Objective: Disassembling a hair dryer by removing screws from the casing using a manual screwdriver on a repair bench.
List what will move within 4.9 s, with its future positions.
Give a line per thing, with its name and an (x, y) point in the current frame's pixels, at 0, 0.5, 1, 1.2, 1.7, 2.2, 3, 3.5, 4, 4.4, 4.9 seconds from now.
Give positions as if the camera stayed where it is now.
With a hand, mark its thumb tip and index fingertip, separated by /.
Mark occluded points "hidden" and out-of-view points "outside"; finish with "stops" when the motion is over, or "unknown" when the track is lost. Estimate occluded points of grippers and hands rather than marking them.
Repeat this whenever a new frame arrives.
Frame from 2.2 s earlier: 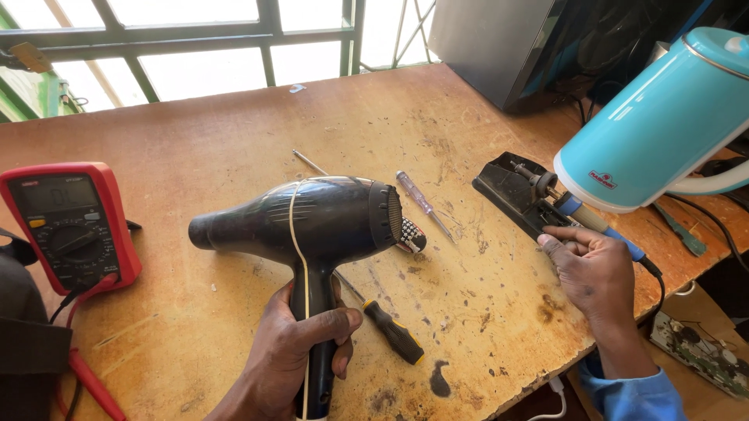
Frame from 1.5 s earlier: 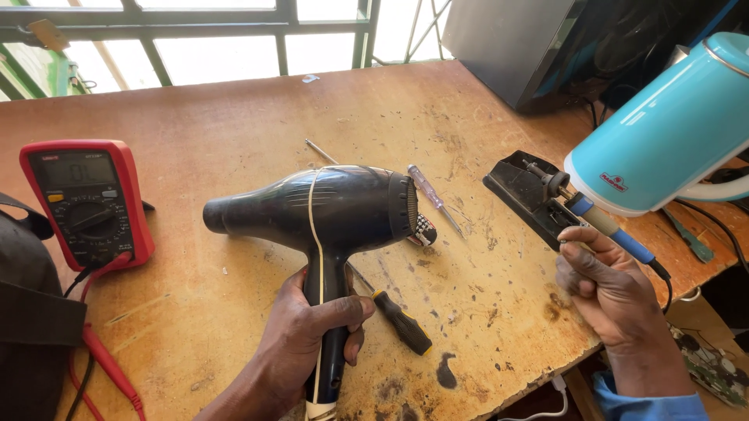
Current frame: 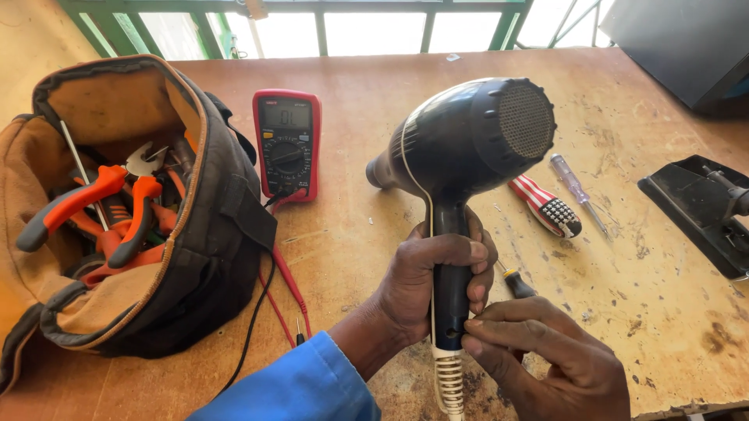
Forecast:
black and yellow screwdriver: (515, 282) (515, 282) (515, 282) (515, 282) (515, 282) (515, 282) (515, 282) (529, 285) (630, 368) (591, 370) (586, 369)
small silver screw: hidden hidden hidden hidden hidden (463, 337) (459, 337) (458, 333) (458, 329) (457, 325) (466, 322)
right hand: (469, 348)/(472, 330) (471, 349)/(469, 329) (474, 344)/(471, 326) (474, 352)/(474, 338) (467, 343)/(472, 331) (474, 350)/(473, 334) (463, 345)/(468, 339) (519, 309)/(526, 272) (664, 420)/(669, 373) (611, 406)/(624, 366) (601, 388)/(613, 362)

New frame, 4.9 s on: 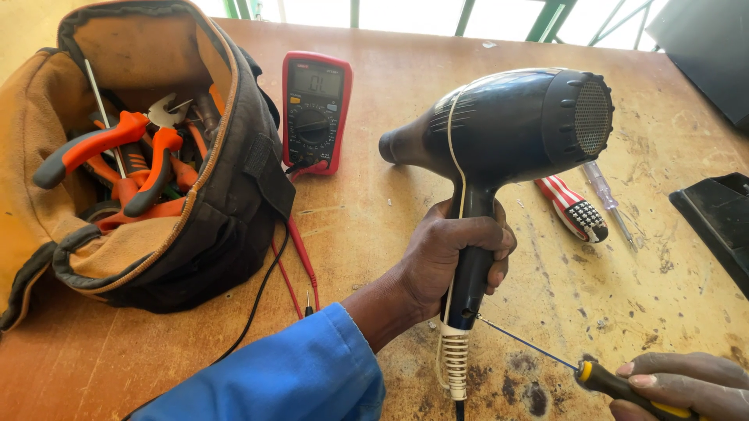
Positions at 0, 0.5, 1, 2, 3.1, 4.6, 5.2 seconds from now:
black hair dryer: (483, 149) (484, 152) (482, 159) (468, 103) (449, 87) stops
black and yellow screwdriver: (599, 378) (598, 359) (594, 343) (570, 230) (549, 210) (545, 215) (544, 218)
small silver screw: (477, 317) (475, 306) (479, 304) (476, 229) (458, 216) stops
left hand: (505, 242)/(499, 236) (507, 241)/(493, 236) (506, 240)/(495, 241) (494, 170)/(484, 179) (475, 153)/(464, 161) stops
right hand: (612, 399)/(629, 375) (615, 361)/(632, 346) (605, 339)/(612, 339) (611, 239)/(595, 217) (606, 215)/(602, 185) (602, 220)/(598, 192) (600, 190)/(572, 212)

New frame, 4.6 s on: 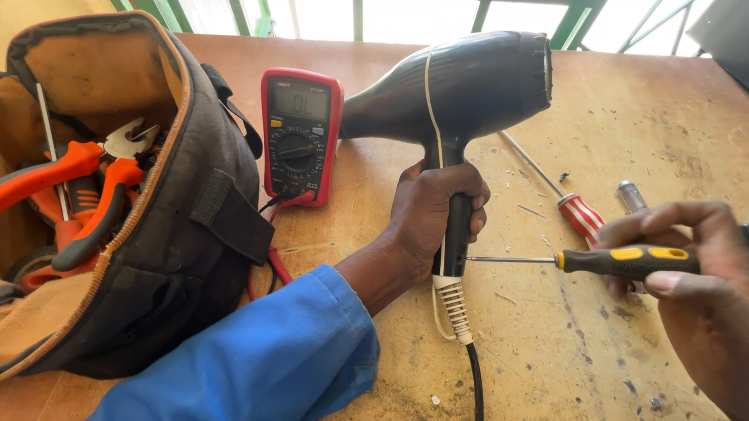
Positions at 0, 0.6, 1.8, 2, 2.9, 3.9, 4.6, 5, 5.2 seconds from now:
black hair dryer: (447, 109) (453, 106) (461, 109) (462, 110) (467, 111) (464, 108) (460, 107) (453, 109) (452, 107)
black and yellow screwdriver: (579, 261) (578, 266) (589, 274) (584, 267) (579, 275) (579, 273) (560, 281) stops
left hand: (482, 192)/(474, 203) (486, 189)/(478, 197) (477, 188)/(469, 184) (477, 188)/(467, 185) (479, 188)/(471, 187) (478, 189)/(470, 186) (482, 186)/(465, 190) (481, 187)/(470, 197) (481, 187)/(473, 196)
right hand: (657, 271)/(649, 233) (653, 234)/(615, 257) (656, 238)/(609, 267) (653, 274)/(629, 247) (642, 251)/(628, 261) (641, 260)/(607, 255) (625, 260)/(615, 266) (634, 275)/(621, 259) (621, 255)/(608, 263)

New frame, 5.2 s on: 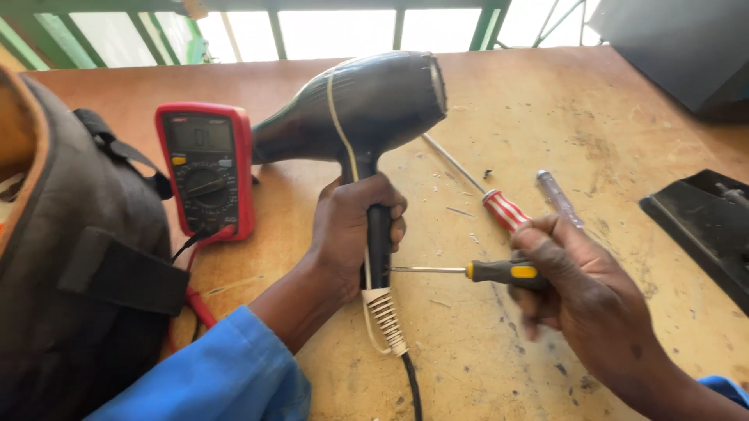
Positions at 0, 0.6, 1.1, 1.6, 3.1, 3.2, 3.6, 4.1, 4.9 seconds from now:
black hair dryer: (353, 123) (365, 122) (354, 131) (362, 134) hidden hidden (376, 132) stops
black and yellow screwdriver: (485, 271) (488, 278) (515, 298) (494, 306) outside outside outside outside outside
left hand: (395, 197)/(390, 207) (381, 198)/(376, 196) (359, 211)/(357, 205) (355, 212)/(355, 207) unknown
right hand: (531, 243)/(523, 252) (517, 270)/(514, 258) (518, 307)/(526, 305) (497, 292)/(509, 338) outside outside outside outside outside

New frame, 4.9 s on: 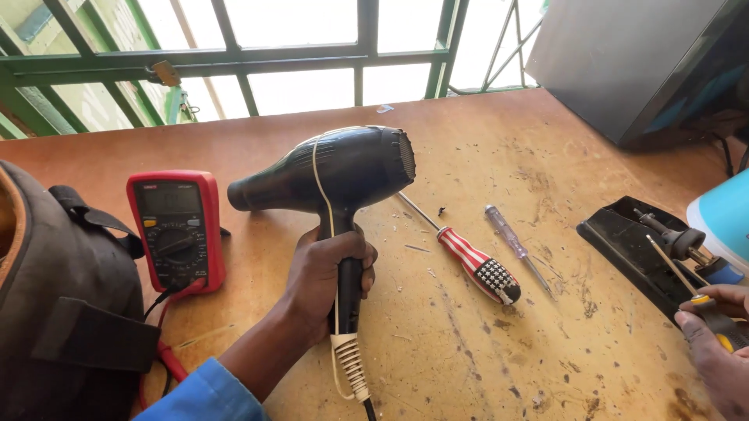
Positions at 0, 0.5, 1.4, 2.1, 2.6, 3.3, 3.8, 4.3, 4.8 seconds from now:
black hair dryer: (331, 184) (335, 181) (335, 181) (337, 181) (324, 177) (328, 159) (344, 173) (351, 184) (349, 186)
black and yellow screwdriver: (707, 309) (690, 307) (620, 326) (619, 326) (515, 293) (447, 281) (447, 291) (452, 327) (443, 337)
small silver screw: hidden hidden (600, 322) (609, 333) (477, 345) (421, 318) (401, 324) (386, 326) (387, 332)
left hand: (365, 250)/(360, 256) (367, 248)/(359, 252) (365, 248)/(357, 253) (369, 247)/(359, 253) (363, 248)/(358, 259) (342, 243)/(354, 239) (361, 254)/(365, 254) (377, 262)/(375, 273) (380, 268)/(386, 286)
right hand: (684, 310)/(700, 293) (655, 308)/(648, 286) (614, 330)/(600, 312) (613, 332)/(612, 324) (478, 324)/(486, 307) (424, 303)/(423, 292) (412, 322)/(424, 304) (399, 344)/(421, 344) (393, 348)/(413, 349)

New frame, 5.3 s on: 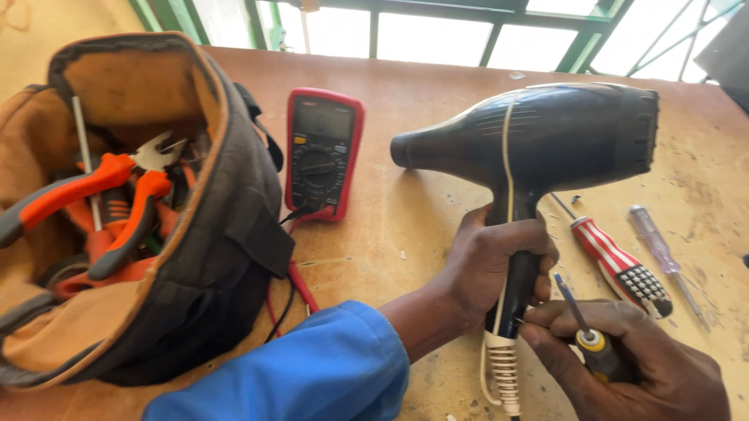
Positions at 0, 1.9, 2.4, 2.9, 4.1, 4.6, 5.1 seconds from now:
black hair dryer: (524, 152) (468, 107) (458, 105) (493, 99) (506, 108) (495, 112) (491, 109)
black and yellow screwdriver: (592, 344) hidden hidden (618, 314) (576, 377) (568, 378) (537, 383)
small silver screw: (520, 319) hidden hidden (507, 288) (497, 301) (501, 297) hidden
left hand: (552, 246)/(543, 262) (519, 167)/(515, 184) (516, 166)/(504, 182) (525, 183)/(512, 193) (536, 204)/(522, 210) (534, 205)/(523, 218) (529, 202)/(523, 222)

